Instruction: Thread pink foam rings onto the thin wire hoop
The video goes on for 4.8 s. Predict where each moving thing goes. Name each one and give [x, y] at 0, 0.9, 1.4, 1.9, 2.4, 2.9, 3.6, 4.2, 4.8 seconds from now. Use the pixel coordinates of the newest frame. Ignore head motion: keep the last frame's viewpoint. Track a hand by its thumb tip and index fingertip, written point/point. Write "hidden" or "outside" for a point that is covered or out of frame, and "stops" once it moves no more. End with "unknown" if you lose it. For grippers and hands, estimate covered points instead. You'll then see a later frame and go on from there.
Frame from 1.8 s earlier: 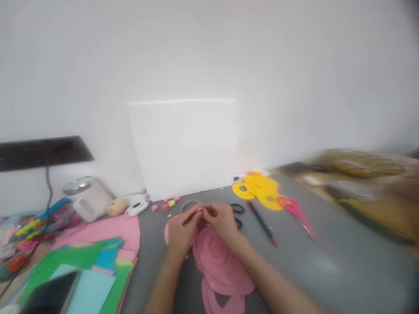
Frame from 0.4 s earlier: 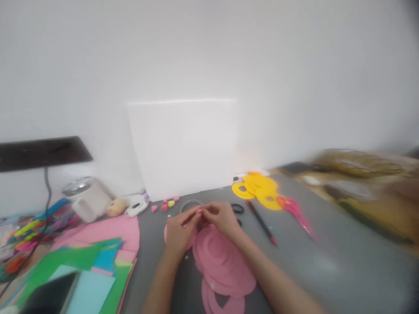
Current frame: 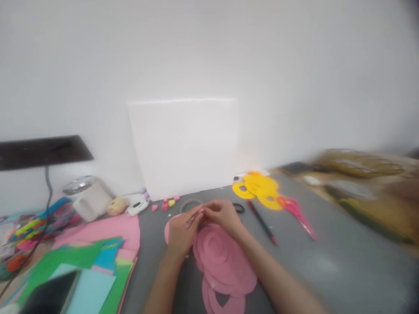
left hand: [201, 213]/[204, 208] [202, 214]/[205, 208] [201, 215]/[204, 210] [192, 208]/[193, 202] [195, 210]/[196, 205] [196, 211]/[197, 207] [198, 214]/[200, 211] [197, 216]/[201, 215] [197, 217]/[202, 216]

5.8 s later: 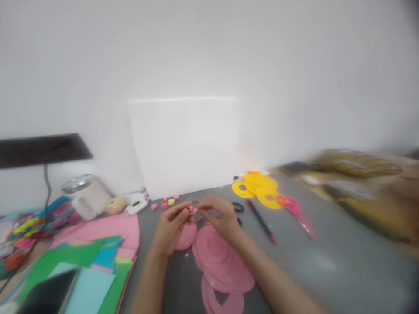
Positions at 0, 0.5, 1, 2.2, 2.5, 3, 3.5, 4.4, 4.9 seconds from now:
small rolled pink paper flower: [192, 209] [189, 207] [195, 212] [196, 224] [196, 224] [195, 215] [195, 210] [196, 208] [193, 212]
left hand: [189, 211]/[191, 204] [188, 208]/[188, 204] [192, 210]/[194, 207] [196, 225]/[200, 226] [198, 226]/[202, 227] [196, 215]/[194, 215] [193, 211]/[195, 207] [195, 210]/[195, 206] [193, 209]/[192, 210]
right hand: [201, 210]/[198, 211] [199, 214]/[197, 217] [201, 213]/[197, 215] [198, 224]/[202, 214] [197, 227]/[204, 220] [196, 220]/[195, 216] [197, 214]/[196, 205] [201, 206]/[198, 204] [196, 214]/[195, 211]

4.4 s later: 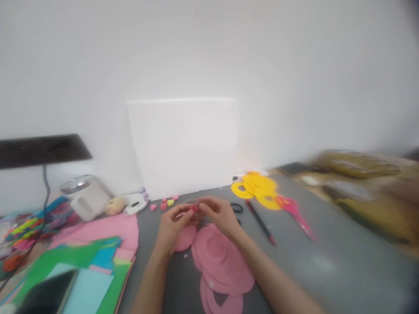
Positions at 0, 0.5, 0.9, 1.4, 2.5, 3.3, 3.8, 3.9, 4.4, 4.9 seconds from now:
small rolled pink paper flower: [195, 208] [192, 212] [193, 213] [194, 212] [199, 204] [183, 197] stops
left hand: [194, 211]/[194, 207] [192, 209]/[191, 211] [194, 212]/[193, 212] [194, 212]/[193, 214] [159, 205]/[160, 204] [161, 208]/[162, 203] [162, 209]/[163, 204] [163, 209]/[163, 204] [164, 204]/[166, 203] [178, 206]/[178, 200]
right hand: [200, 206]/[197, 204] [195, 215]/[194, 211] [198, 212]/[196, 211] [197, 210]/[195, 214] [200, 203]/[199, 202] [183, 198]/[182, 198] [190, 194]/[185, 194] [191, 193]/[186, 193] [205, 200]/[200, 202] [212, 237]/[208, 230]

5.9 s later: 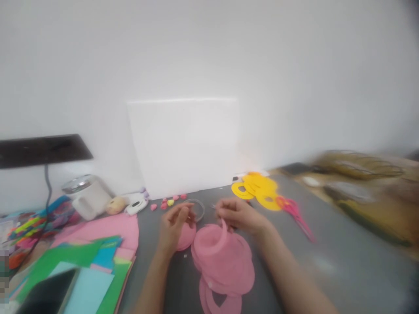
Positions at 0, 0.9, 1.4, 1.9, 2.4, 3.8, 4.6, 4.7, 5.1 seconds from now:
pink paper spiral strip: [210, 239] [207, 240] [200, 246] [194, 253] [194, 253] [193, 254] [200, 249] stops
left hand: [186, 208]/[193, 206] [190, 208]/[193, 215] [198, 213]/[198, 215] [192, 210]/[195, 214] stops
right hand: [218, 211]/[219, 218] [209, 203]/[202, 200] [200, 212]/[200, 218] [202, 210]/[202, 216] [199, 218]/[197, 214] [201, 213]/[197, 213] [200, 211]/[203, 215] [200, 212]/[203, 214] [203, 211]/[200, 202]

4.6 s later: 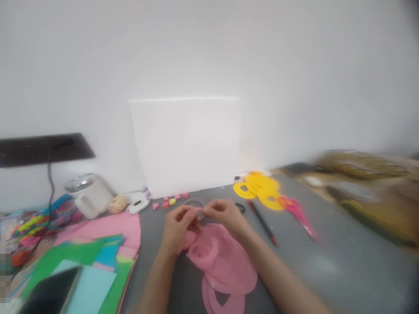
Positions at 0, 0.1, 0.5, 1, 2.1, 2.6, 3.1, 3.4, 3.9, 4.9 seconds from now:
pink paper spiral strip: [203, 249] [204, 249] [203, 249] [203, 249] [209, 247] [215, 247] [211, 240] [213, 239] [214, 238] [207, 238]
left hand: [196, 209]/[198, 214] [197, 209]/[199, 214] [196, 209]/[199, 213] [198, 210]/[200, 214] [205, 218]/[212, 224] [214, 231]/[218, 231] [203, 215]/[207, 221] [204, 214]/[203, 220] [201, 211]/[204, 210] [196, 210]/[198, 208]
right hand: [203, 210]/[205, 214] [203, 211]/[205, 213] [205, 210]/[202, 201] [204, 211]/[204, 202] [202, 226]/[208, 213] [204, 236]/[205, 223] [204, 213]/[198, 211] [203, 213]/[198, 215] [211, 201]/[207, 200] [214, 202]/[213, 198]

